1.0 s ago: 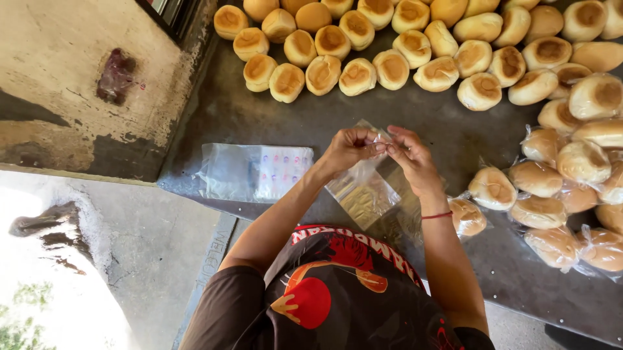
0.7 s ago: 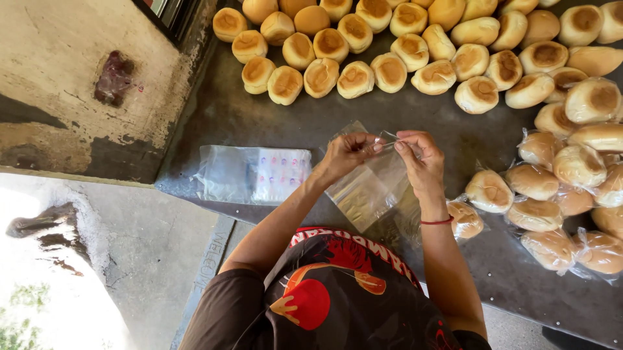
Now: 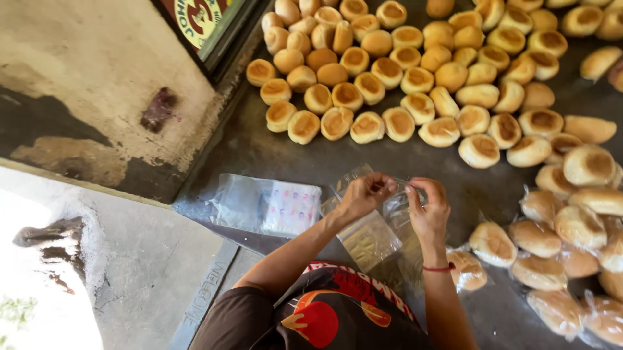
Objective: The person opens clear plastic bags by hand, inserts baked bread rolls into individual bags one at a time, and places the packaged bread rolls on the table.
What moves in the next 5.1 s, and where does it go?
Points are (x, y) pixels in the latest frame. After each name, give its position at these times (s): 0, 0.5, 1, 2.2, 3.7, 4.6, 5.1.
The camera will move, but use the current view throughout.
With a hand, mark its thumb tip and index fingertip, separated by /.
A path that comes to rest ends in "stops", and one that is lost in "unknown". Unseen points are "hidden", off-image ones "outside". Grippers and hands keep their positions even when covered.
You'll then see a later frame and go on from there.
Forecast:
clear plastic bag: (395, 202) (399, 203) (365, 213) (371, 197) (400, 188) (416, 187) (400, 211)
golden bread roll: (479, 151) (479, 151) (484, 147) (400, 216) (408, 202) (410, 191) (398, 214)
left hand: (393, 187)/(391, 185) (394, 188)/(398, 176) (352, 197)/(365, 194) (360, 188)/(374, 177) (394, 207)/(412, 179) (412, 168)/(413, 161) (401, 179)/(399, 176)
right hand: (408, 186)/(420, 180) (411, 196)/(412, 194) (456, 159)/(478, 136) (399, 226)/(392, 189) (401, 215)/(412, 181) (445, 184)/(448, 181) (436, 195)/(439, 194)

